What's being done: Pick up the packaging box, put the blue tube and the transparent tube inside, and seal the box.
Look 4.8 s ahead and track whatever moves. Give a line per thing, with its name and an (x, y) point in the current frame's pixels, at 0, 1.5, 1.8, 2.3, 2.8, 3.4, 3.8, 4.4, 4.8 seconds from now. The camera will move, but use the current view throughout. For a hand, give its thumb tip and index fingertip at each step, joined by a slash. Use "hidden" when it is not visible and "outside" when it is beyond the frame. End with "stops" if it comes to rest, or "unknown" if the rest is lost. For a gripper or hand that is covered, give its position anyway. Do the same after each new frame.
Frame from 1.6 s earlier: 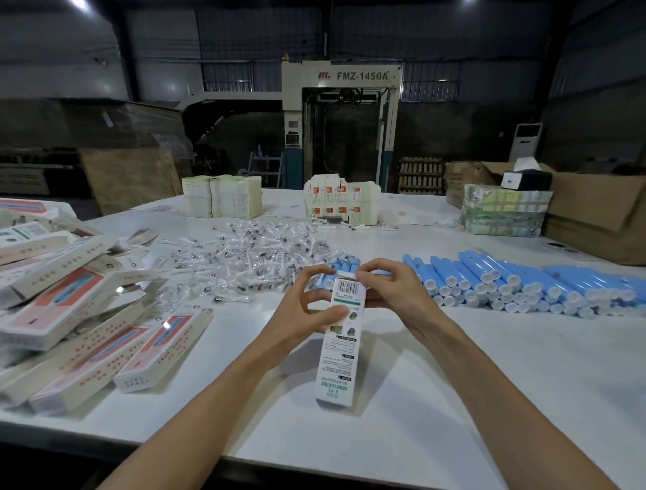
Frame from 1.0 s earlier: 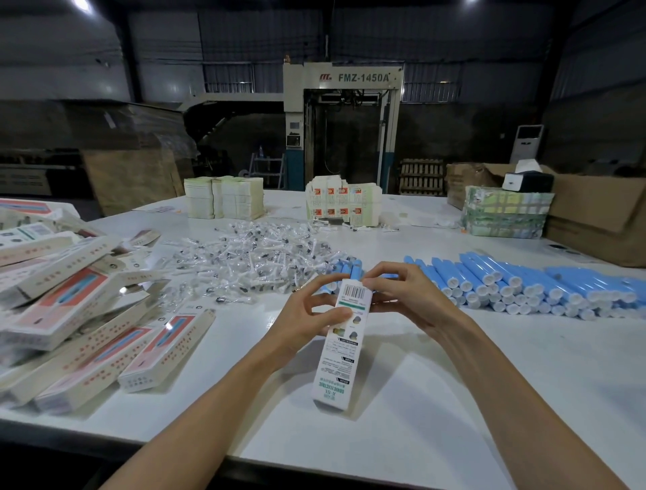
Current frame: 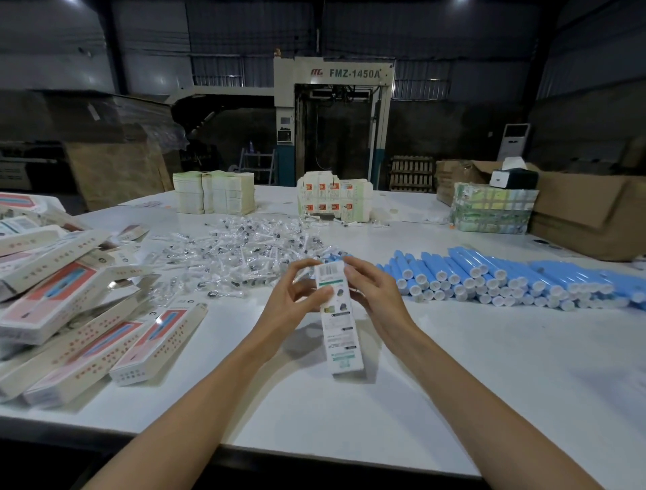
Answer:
white printed packaging box: (338, 317) outside outside outside hidden hidden hidden hidden hidden
white printed packaging box: (158, 343) (158, 343) (158, 343) (158, 343) (158, 343) (168, 342) (213, 321) (301, 291) (296, 299)
left hand: (332, 288)/(320, 265) (355, 336)/(368, 341) (345, 344)/(363, 343) (349, 328)/(357, 329) (311, 313)/(315, 307) (208, 315)/(162, 318) (241, 285)/(216, 307) (300, 261)/(311, 273) (298, 266)/(311, 276)
right hand: (345, 269)/(339, 260) outside outside (579, 256)/(582, 271) (352, 294)/(356, 307) (344, 307)/(345, 318) (344, 306)/(343, 317) (356, 295)/(355, 305) (350, 268)/(345, 271)

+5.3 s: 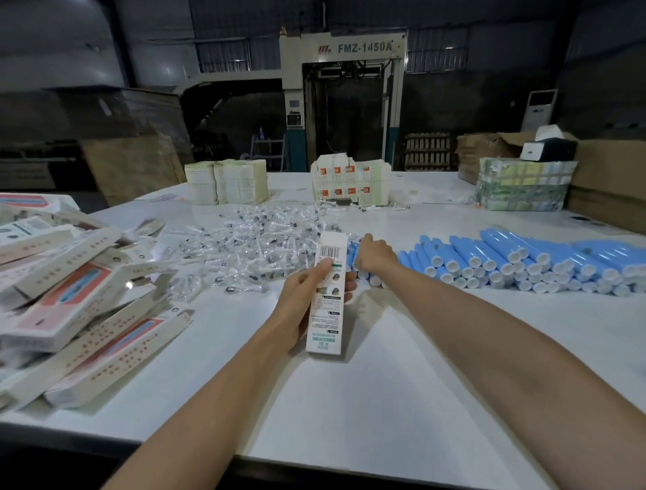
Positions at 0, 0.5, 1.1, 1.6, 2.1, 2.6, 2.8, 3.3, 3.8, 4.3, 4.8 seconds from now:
white printed packaging box: (328, 297) (334, 299) (338, 311) (339, 314) (290, 288) (286, 284) (289, 284) (323, 291) (342, 305) stops
blue tube with white cap: (369, 260) (385, 245) (381, 215) (361, 246) hidden hidden hidden hidden hidden hidden hidden
small transparent wrapped tube: hidden hidden hidden hidden hidden hidden hidden (369, 231) (348, 216) (345, 217) hidden
left hand: (331, 262)/(345, 270) (340, 265)/(347, 268) (350, 273)/(355, 277) (351, 272)/(361, 284) (282, 253)/(295, 264) (275, 249)/(288, 256) (283, 249)/(294, 257) (320, 260)/(316, 251) (347, 272)/(344, 260) stops
right hand: (364, 263)/(369, 245) (387, 245)/(403, 225) (372, 218)/(406, 172) (360, 256)/(362, 234) (351, 263)/(340, 259) (311, 276)/(303, 268) (308, 276)/(302, 263) (369, 223)/(375, 204) (351, 211)/(353, 192) (349, 211)/(356, 196) (339, 241)/(340, 241)

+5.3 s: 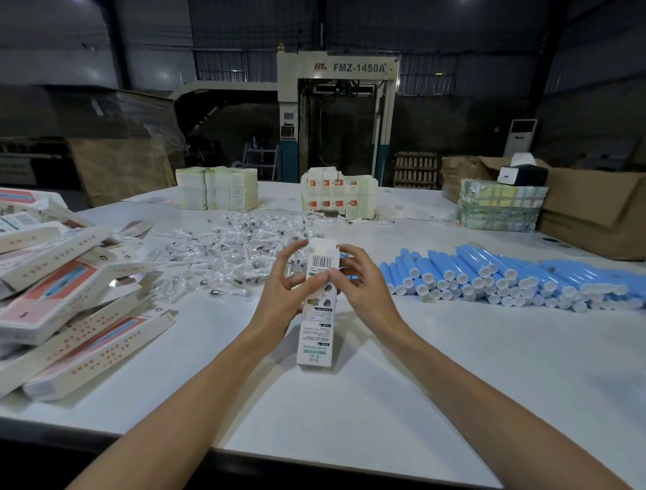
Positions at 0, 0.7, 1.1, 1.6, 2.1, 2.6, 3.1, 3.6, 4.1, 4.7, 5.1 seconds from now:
white printed packaging box: (319, 308) (324, 315) (326, 324) (325, 324) (326, 326) (327, 329) (321, 321) (321, 322) (325, 309) (363, 287) (576, 307)
left hand: (326, 273)/(306, 241) (329, 275)/(321, 255) (337, 286)/(332, 263) (336, 283)/(328, 262) (338, 286)/(328, 263) (340, 288)/(324, 266) (332, 280)/(324, 255) (329, 280)/(321, 261) (323, 272)/(315, 253) (335, 302)/(322, 267) (334, 315)/(350, 308)
right hand: (331, 268)/(336, 249) (343, 259)/(336, 258) (351, 260)/(349, 257) (344, 252)/(337, 267) (350, 250)/(339, 260) (343, 271)/(343, 267) (338, 269)/(332, 262) (333, 272)/(329, 261) (340, 267)/(332, 263) (360, 267)/(354, 270) (548, 283)/(552, 277)

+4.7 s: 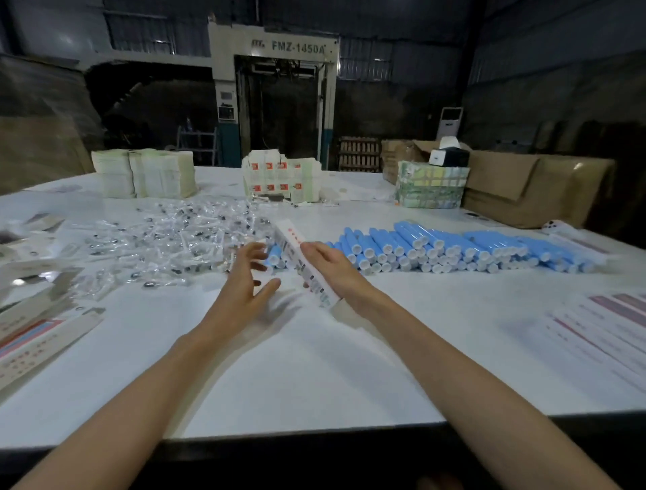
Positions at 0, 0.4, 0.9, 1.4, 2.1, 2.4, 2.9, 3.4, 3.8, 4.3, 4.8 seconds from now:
white printed packaging box: (306, 264) (485, 265) outside outside hidden hidden hidden hidden hidden hidden hidden
white printed packaging box: (40, 343) (40, 343) (40, 343) (40, 343) (40, 343) (40, 343) (17, 365) (63, 335) (207, 272) (255, 281) (254, 282)
left hand: (279, 281)/(264, 247) (280, 294)/(294, 286) (274, 296)/(293, 299) (273, 296)/(291, 300) (274, 295)/(278, 289) (223, 282)/(226, 274) (79, 333)/(37, 313) (96, 305)/(72, 314) (192, 236)/(204, 251) (249, 257)/(254, 262) (250, 259)/(255, 260)
right hand: (302, 245)/(296, 248) (464, 247)/(467, 242) outside outside (285, 257)/(291, 275) (285, 269)/(288, 285) (281, 270)/(285, 287) (279, 272)/(281, 289) (280, 271)/(281, 287) (339, 233)/(340, 233) (355, 251)/(352, 241)

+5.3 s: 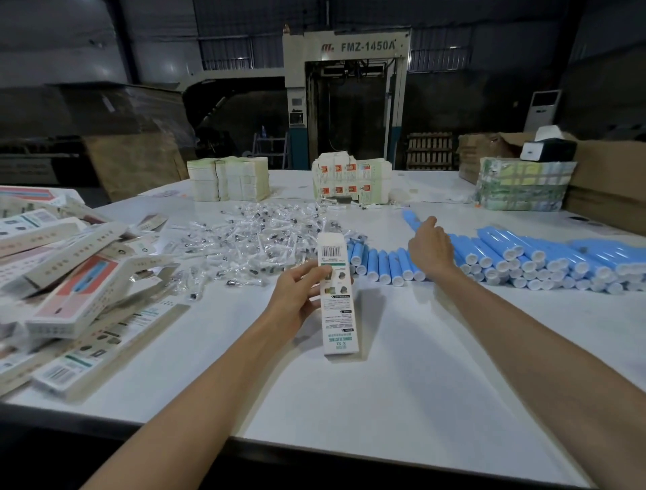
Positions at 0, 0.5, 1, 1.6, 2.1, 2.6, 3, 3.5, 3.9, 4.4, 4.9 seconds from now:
white printed packaging box: (337, 297) (340, 301) (339, 309) (316, 298) (321, 295) (337, 300) (339, 302) (336, 298) (336, 298) (348, 313) (345, 325)
blue tube with white cap: (418, 229) (358, 195) (359, 224) hidden hidden hidden hidden hidden hidden hidden hidden
small transparent wrapped tube: hidden hidden hidden hidden (303, 233) (364, 203) (336, 226) hidden hidden hidden hidden
left hand: (329, 271)/(335, 264) (341, 270)/(345, 261) (339, 275)/(347, 268) (321, 266)/(331, 265) (326, 265)/(331, 258) (338, 268)/(342, 256) (341, 269)/(343, 257) (335, 267)/(327, 245) (333, 263)/(323, 233) (346, 274)/(340, 251) (348, 282)/(339, 261)
right hand: (422, 237)/(431, 227) (354, 198)/(355, 197) (350, 241)/(362, 197) (326, 245)/(318, 241) (317, 229)/(310, 250) (366, 193)/(377, 183) (334, 226)/(341, 214) (362, 239)/(364, 227) (340, 259)/(339, 239) (367, 245)/(361, 243) (361, 254)/(355, 254)

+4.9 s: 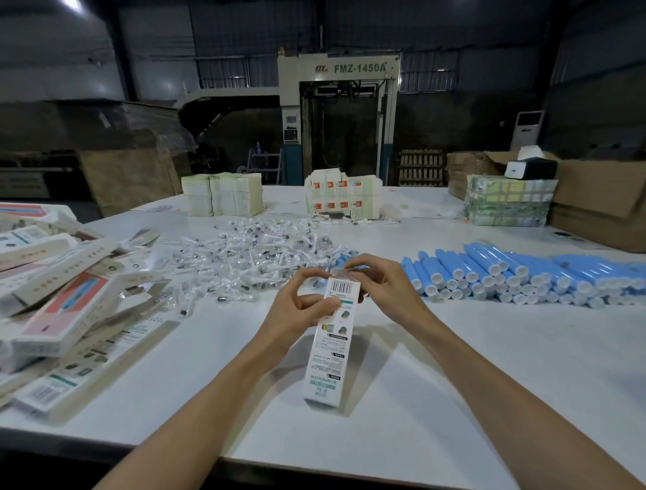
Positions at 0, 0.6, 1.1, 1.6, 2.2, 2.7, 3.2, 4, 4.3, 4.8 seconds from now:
white printed packaging box: (332, 341) (327, 337) (327, 340) (330, 328) (322, 338) (322, 344) (340, 316) outside outside outside
left hand: (337, 299)/(328, 277) (335, 294)/(325, 272) (339, 297)/(333, 262) (329, 285)/(321, 265) (322, 280)/(322, 276) (326, 285)/(323, 285) (311, 274)/(307, 266) (342, 331)/(358, 330) stops
right hand: (350, 270)/(343, 271) (344, 268)/(338, 269) (347, 282)/(344, 281) (334, 274)/(329, 264) (330, 280)/(326, 275) (331, 282)/(327, 282) (329, 271)/(312, 289) (645, 272)/outside outside outside

